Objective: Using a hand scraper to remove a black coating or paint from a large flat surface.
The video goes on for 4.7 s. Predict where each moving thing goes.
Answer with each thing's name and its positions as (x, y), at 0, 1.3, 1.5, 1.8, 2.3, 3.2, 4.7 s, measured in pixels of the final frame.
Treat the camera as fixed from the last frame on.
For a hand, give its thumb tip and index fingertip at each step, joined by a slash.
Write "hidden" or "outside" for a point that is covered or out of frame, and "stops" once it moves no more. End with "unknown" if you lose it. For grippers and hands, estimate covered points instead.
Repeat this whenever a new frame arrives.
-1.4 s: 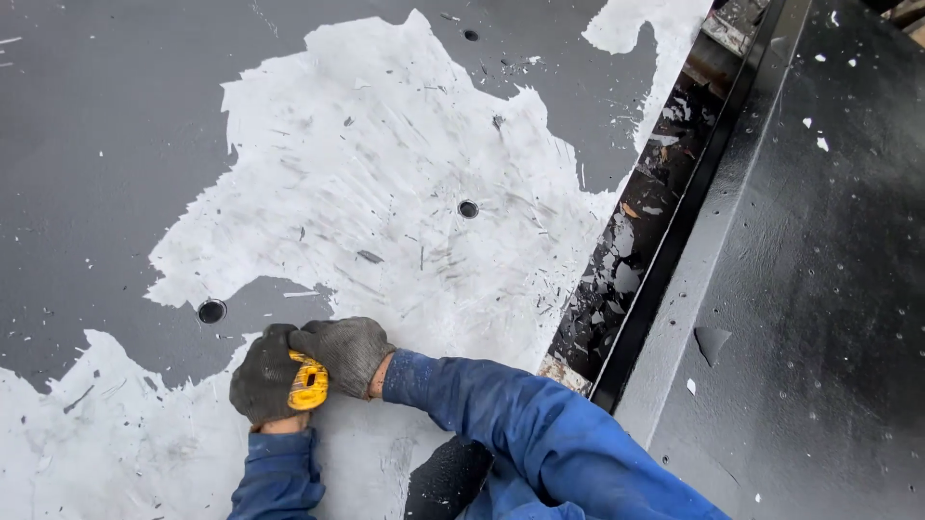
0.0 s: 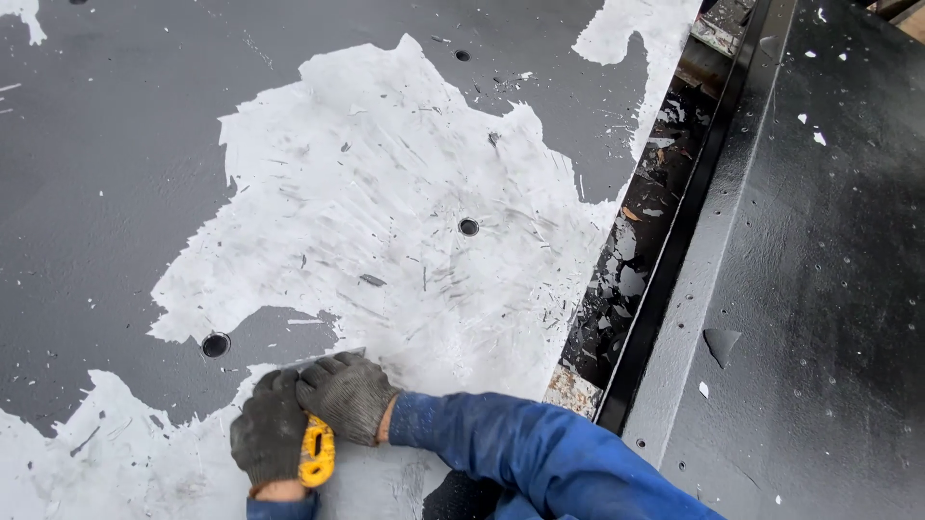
yellow-handled hand scraper: (315, 428) (384, 450) (369, 425) (397, 447) (338, 447) (330, 447) (329, 456)
left hand: (303, 399)/(296, 383) (356, 411)/(344, 393) (354, 404)/(335, 383) (379, 428)/(352, 403) (318, 424)/(298, 401) (315, 425)/(286, 410) (317, 427)/(288, 416)
right hand: (322, 409)/(312, 392) (353, 422)/(339, 403) (356, 406)/(324, 394) (380, 423)/(349, 416) (321, 424)/(291, 418) (312, 432)/(287, 428) (307, 437)/(283, 430)

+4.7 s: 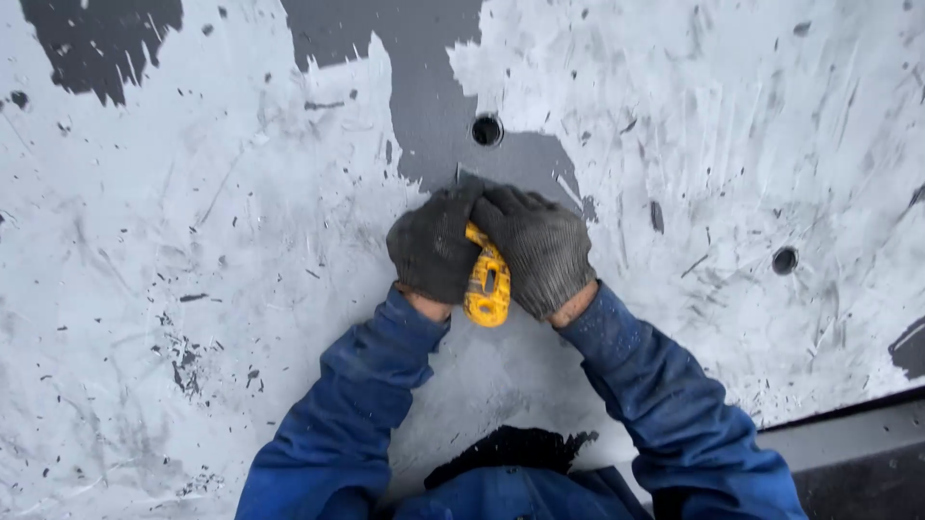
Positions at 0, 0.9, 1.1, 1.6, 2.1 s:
yellow-handled hand scraper: (484, 251) (456, 274) (456, 279) (455, 258) (436, 247)
left hand: (491, 211)/(479, 170) (445, 225)/(408, 187) (440, 236)/(408, 192) (436, 231)/(398, 180) (425, 223)/(385, 187)
right hand: (490, 219)/(482, 190) (441, 234)/(429, 219) (429, 242)/(425, 231) (428, 238)/(416, 215) (425, 243)/(403, 222)

